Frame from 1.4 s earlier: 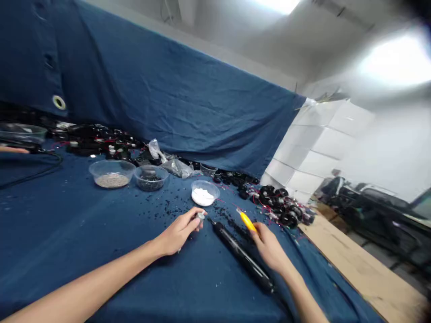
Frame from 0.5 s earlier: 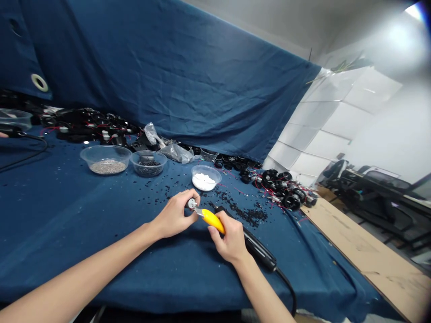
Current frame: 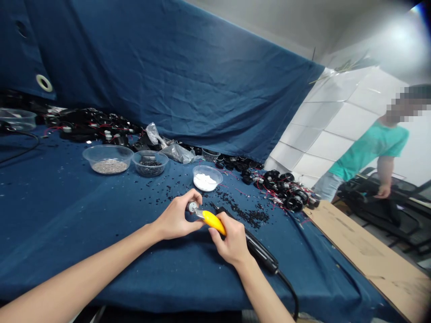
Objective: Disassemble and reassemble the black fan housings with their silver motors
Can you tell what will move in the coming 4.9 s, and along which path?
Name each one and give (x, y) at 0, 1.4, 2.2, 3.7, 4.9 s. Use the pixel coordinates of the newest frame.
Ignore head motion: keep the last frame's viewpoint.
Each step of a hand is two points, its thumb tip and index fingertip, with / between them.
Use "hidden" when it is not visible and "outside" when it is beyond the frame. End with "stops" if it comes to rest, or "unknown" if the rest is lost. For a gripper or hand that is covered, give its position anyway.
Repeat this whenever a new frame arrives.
yellow utility knife: (214, 222) (213, 222) (216, 219) (221, 218) (233, 224)
right hand: (207, 227)/(213, 225) (206, 228)/(213, 227) (213, 224)/(213, 216) (222, 209)/(215, 213) (234, 205)/(223, 221)

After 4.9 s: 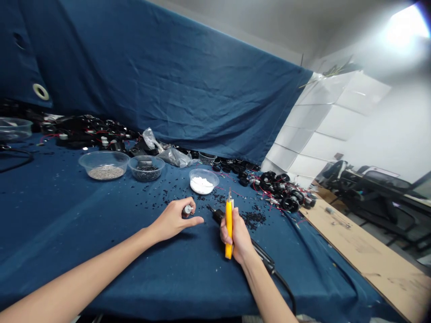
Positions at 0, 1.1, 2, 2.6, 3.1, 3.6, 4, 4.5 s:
yellow utility knife: (229, 226) (230, 223) (211, 232) stops
small silver motor with wires: (187, 211) (184, 214) (187, 224) stops
left hand: (204, 218)/(194, 216) (206, 222)/(197, 220) (210, 249)/(189, 232) (210, 243)/(189, 228) (209, 243)/(190, 226) (209, 243)/(189, 227) (210, 238)/(190, 230) (209, 245)/(189, 230)
right hand: (229, 207)/(219, 223) (231, 215)/(221, 210) (206, 239)/(206, 225) (204, 240)/(205, 224) (204, 240)/(205, 221) (204, 239)/(205, 220) (205, 235)/(207, 217) (205, 241)/(205, 221)

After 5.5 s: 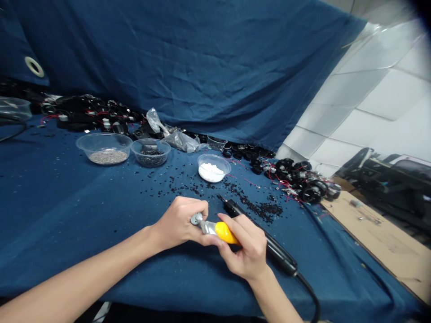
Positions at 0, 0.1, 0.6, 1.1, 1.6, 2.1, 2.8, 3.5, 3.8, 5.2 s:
small silver motor with wires: (196, 219) (194, 219) (194, 210) (194, 213) (195, 216) (194, 217) (194, 220) (193, 219) (193, 220) (192, 216)
left hand: (224, 240)/(197, 226) (223, 237)/(196, 225) (218, 221)/(196, 220) (219, 227)/(197, 222) (220, 232)/(197, 224) (223, 234)/(197, 224) (222, 238)/(196, 227) (222, 244)/(195, 225) (223, 247)/(195, 227) (222, 240)/(194, 223)
right hand: (217, 239)/(217, 216) (216, 237)/(218, 216) (217, 229)/(221, 210) (214, 232)/(218, 213) (214, 233)/(218, 214) (215, 235)/(219, 214) stops

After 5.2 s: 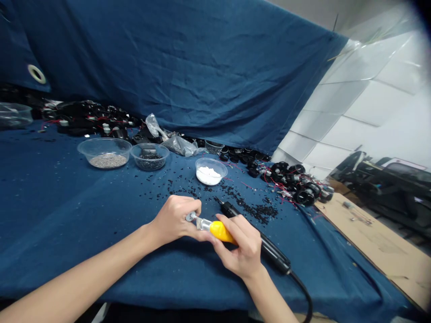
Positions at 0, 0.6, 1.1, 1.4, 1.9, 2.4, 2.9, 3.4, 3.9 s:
yellow utility knife: (222, 231) (220, 233) (222, 233) (280, 222) (287, 227) stops
small silver motor with wires: (191, 216) (191, 220) (192, 221) (190, 201) (198, 196) (196, 188) (189, 190) (255, 173) (320, 194)
left hand: (218, 237)/(192, 222) (219, 246)/(194, 226) (219, 239)/(193, 227) (209, 208)/(195, 205) (201, 202)/(206, 194) (205, 194)/(203, 178) (199, 192)/(201, 178) (220, 194)/(235, 170) (228, 156)/(227, 152)
right hand: (213, 235)/(217, 217) (212, 239)/(215, 218) (213, 238)/(216, 219) (274, 196)/(276, 200) (267, 207)/(272, 206) (205, 177)/(207, 172) (186, 198)/(182, 204) (260, 165)/(251, 172) (320, 186)/(318, 194)

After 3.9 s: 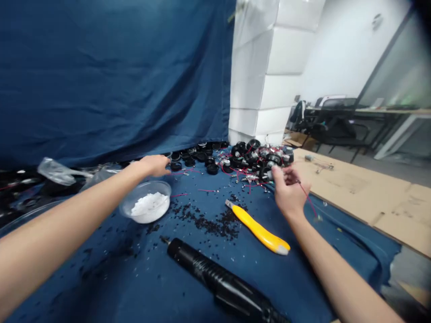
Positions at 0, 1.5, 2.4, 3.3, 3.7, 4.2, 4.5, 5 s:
small silver motor with wires: (277, 173) hidden (89, 285) (88, 292) (86, 297) (90, 296) (84, 297) (94, 290)
round black fan housing: (176, 166) (83, 305) (81, 284) (83, 287) (88, 286) (87, 291) (85, 289) (80, 291)
left hand: (171, 167)/(170, 163) (103, 278)/(114, 291) (73, 256)/(95, 257) (75, 255)/(99, 255) (79, 257)/(105, 253) (78, 260)/(103, 259) (78, 259)/(101, 257) (68, 260)/(99, 257)
right hand: (273, 164)/(276, 173) (67, 168)/(83, 180) (74, 288)/(91, 275) (68, 300)/(93, 279) (61, 312)/(87, 288) (65, 307)/(91, 294) (66, 308)/(87, 281) (77, 300)/(99, 284)

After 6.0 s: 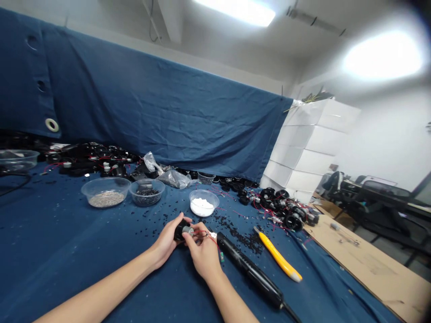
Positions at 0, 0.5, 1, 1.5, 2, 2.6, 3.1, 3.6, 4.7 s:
round black fan housing: (181, 231) (185, 231) (194, 224) (185, 233) (185, 226) (194, 238) (196, 237) (193, 230) (198, 239)
left hand: (185, 213)/(192, 219) (188, 213)/(193, 215) (197, 218)/(200, 215) (194, 218)/(196, 231) (195, 221)/(194, 221) (205, 243)/(204, 224) (206, 243)/(206, 223) (204, 235)/(200, 218) (205, 249)/(206, 225)
right hand: (185, 231)/(187, 229) (191, 223)/(189, 225) (202, 216)/(195, 222) (189, 229)/(190, 225) (195, 221)/(192, 224) (201, 222)/(194, 224) (198, 223)/(193, 226) (198, 220)/(192, 220) (197, 224)/(192, 228)

